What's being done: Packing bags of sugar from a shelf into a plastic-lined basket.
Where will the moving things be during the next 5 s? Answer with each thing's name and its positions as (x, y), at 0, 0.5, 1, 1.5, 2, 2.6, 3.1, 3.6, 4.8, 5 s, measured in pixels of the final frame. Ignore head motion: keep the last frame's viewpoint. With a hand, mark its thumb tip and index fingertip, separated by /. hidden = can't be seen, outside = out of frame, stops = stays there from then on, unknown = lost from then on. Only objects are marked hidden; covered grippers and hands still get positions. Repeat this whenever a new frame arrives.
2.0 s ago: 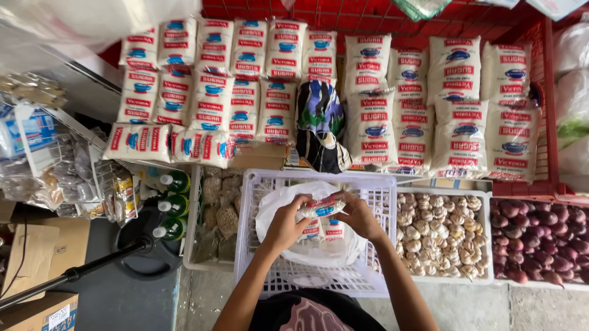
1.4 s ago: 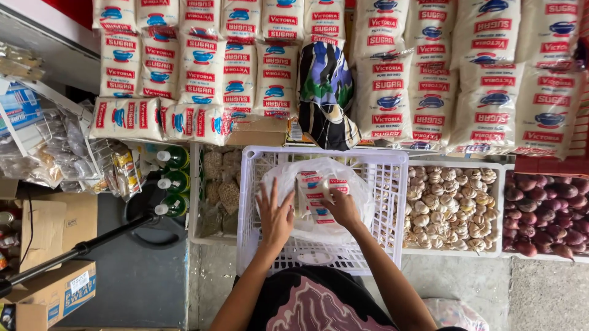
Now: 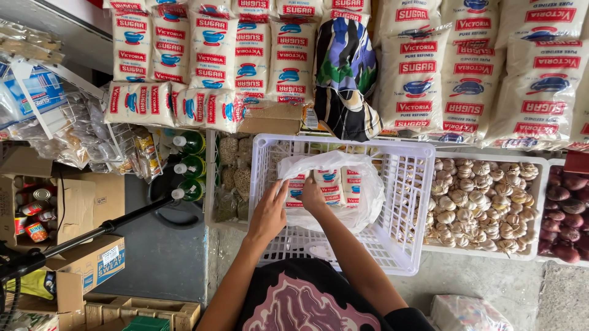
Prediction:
white plastic liner bag: (331, 191) (331, 190) (331, 190) (331, 190) (324, 187) (324, 191) (322, 190) (321, 196) (316, 189) (317, 189)
left hand: (280, 208)/(286, 178) (279, 209)/(284, 178) (280, 208)/(283, 174) (281, 207)/(281, 173) (283, 192)/(281, 169) (277, 194)/(284, 184) (273, 186)/(269, 176) (310, 204)/(318, 199) (304, 226)/(293, 190) (304, 217)/(292, 184)
right hand: (295, 197)/(309, 182) (296, 194)/(309, 181) (301, 199)/(302, 168) (306, 193)/(315, 169) (352, 201)/(361, 179) (376, 189)/(372, 186) (378, 185)/(368, 184) (361, 199)/(359, 188) (334, 193)/(335, 160) (333, 200)/(332, 171)

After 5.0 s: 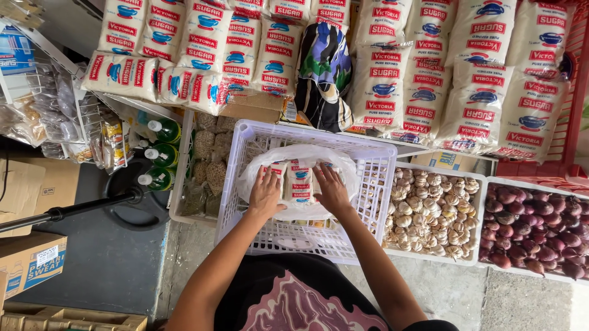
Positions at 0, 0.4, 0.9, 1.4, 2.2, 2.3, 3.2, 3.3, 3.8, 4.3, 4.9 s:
small Victoria sugar bag: (193, 88) (193, 88) (193, 88) (193, 88) (203, 85) (208, 84) (209, 80) (203, 83) (203, 101) (208, 114) (231, 89)
blue, green and black patterned cloth: (324, 75) (324, 75) (324, 75) (317, 66) (259, 96) (267, 102) (238, 78) (249, 81) (183, 88) (221, 94) (285, 81)
white plastic liner bag: (298, 182) (299, 188) (297, 198) stops
left hand: (285, 209)/(276, 177) (267, 221)/(266, 187) (290, 168)/(292, 161) (219, 129)/(221, 120) (195, 108)/(204, 84) (200, 113)/(207, 85) (144, 82)/(158, 68) (123, 82)/(151, 65) (162, 118)/(173, 89) (146, 141)/(158, 106) (171, 118)/(162, 82)
right hand: (313, 193)/(314, 164) (332, 218)/(321, 176) (316, 129)/(315, 121) (297, 86)/(305, 49) (263, 92)/(268, 74) (281, 100)/(282, 86) (219, 126)/(221, 93) (224, 132)/(226, 97) (131, 129)/(122, 84) (199, 119)/(212, 86) (282, 76)/(286, 68)

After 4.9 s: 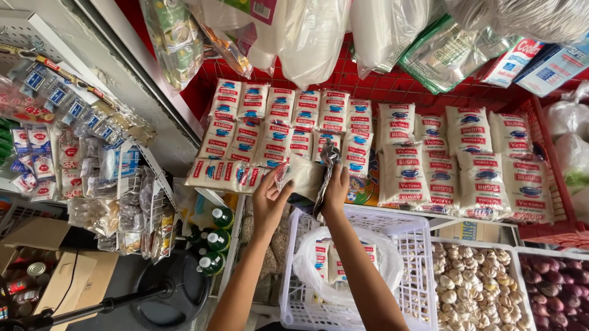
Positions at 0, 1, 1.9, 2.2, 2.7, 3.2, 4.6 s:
small Victoria sugar bag: (302, 177) (311, 164) (333, 172) (332, 171) (336, 169) (316, 187) (347, 200)
blue, green and black patterned cloth: (328, 175) (323, 178) (325, 163) (330, 176) (333, 179) (360, 165) (353, 149)
left hand: (291, 184)/(284, 165) (307, 170)/(301, 158) (337, 183)/(327, 155) (331, 175)/(328, 151) (333, 176)/(330, 162) (297, 181)/(305, 179) (349, 200)/(339, 184)
right hand: (339, 166)/(336, 163) (338, 190)/(340, 174) (338, 170)/(331, 163) (344, 170)/(333, 162) (350, 178)/(342, 174) (383, 149)/(373, 152) (351, 218)/(357, 216)

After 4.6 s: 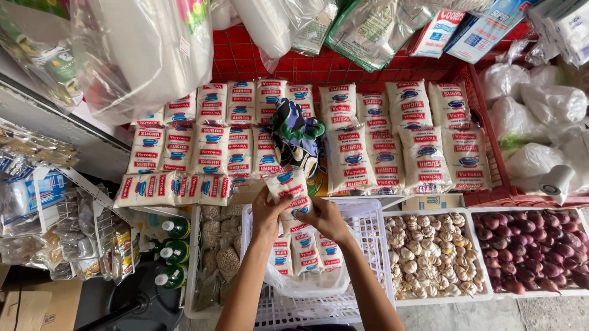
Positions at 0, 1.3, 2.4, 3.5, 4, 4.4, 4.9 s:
small Victoria sugar bag: (290, 198) (302, 249) (287, 250) (286, 251) (287, 254) (287, 256) (289, 251)
left hand: (291, 198)/(282, 182) (299, 254)/(289, 244) (289, 264)/(284, 247) (302, 270)/(283, 252) (299, 272)/(281, 256) (296, 272)/(276, 256) (298, 271)/(280, 253)
right hand: (297, 216)/(305, 212) (306, 257)/(310, 252) (288, 259)/(293, 251) (286, 240)/(283, 236) (290, 246)/(283, 239) (294, 259)/(300, 246) (293, 260)/(299, 239)

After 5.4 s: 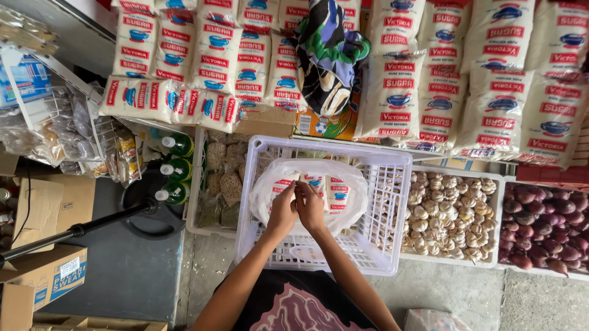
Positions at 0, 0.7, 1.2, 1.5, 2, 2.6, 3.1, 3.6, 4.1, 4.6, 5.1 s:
small Victoria sugar bag: (215, 57) (215, 57) (216, 43) (229, 56) (298, 57) (314, 122) (330, 99) (348, 95) (336, 99) (354, 98) (313, 117)
blue, green and black patterned cloth: (330, 60) (330, 60) (324, 69) (297, 75) (242, 135) (349, 107) (350, 119) (342, 118) (330, 124) (352, 127) (346, 136)
left hand: (296, 200)/(295, 180) (238, 81)/(239, 70) (235, 75)/(211, 33) (222, 71)/(214, 39) (246, 101)/(281, 74) (305, 142)/(315, 100) (324, 113)/(315, 81) (323, 141)/(330, 97) (291, 100)/(286, 70) (368, 115)/(363, 72) (315, 69)/(332, 82)
right hand: (296, 192)/(297, 180) (271, 67)/(266, 60) (313, 73)/(318, 30) (301, 79)/(322, 37) (237, 138)/(239, 90) (366, 67)/(365, 58) (373, 93)/(371, 77) (331, 93)/(323, 70) (315, 110)/(322, 90) (355, 97)/(340, 74) (331, 144)/(334, 124)

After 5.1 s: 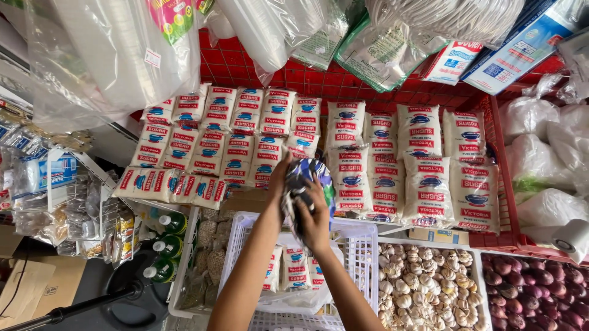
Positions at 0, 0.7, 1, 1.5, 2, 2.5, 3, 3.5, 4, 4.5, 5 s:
small Victoria sugar bag: (290, 188) (297, 192) (300, 189) (296, 185) (286, 177) (270, 195) (273, 200) (287, 232) (298, 271) (303, 279) (299, 275)
blue, green and black patterned cloth: (308, 191) (314, 180) (317, 181) (317, 192) (316, 197) (335, 173) (307, 151) (303, 167) stops
left hand: (286, 152)/(301, 162) (297, 182)/(298, 167) (301, 181)/(301, 165) (284, 178)/(289, 166) (290, 180)/(281, 170) (274, 208)/(264, 192) (278, 215)/(266, 200) (280, 246)/(276, 229) (298, 279)/(292, 269) (302, 278)/(287, 257) (295, 288)/(284, 259)
right hand: (300, 199)/(300, 184) (313, 162)/(308, 154) (322, 166)/(316, 156) (318, 175)/(320, 163) (318, 184)/(318, 178) (335, 158)/(342, 154) (291, 165)/(304, 141) (296, 246)/(291, 226) (304, 274)/(303, 264) (305, 270)/(305, 267) (298, 274)/(306, 268)

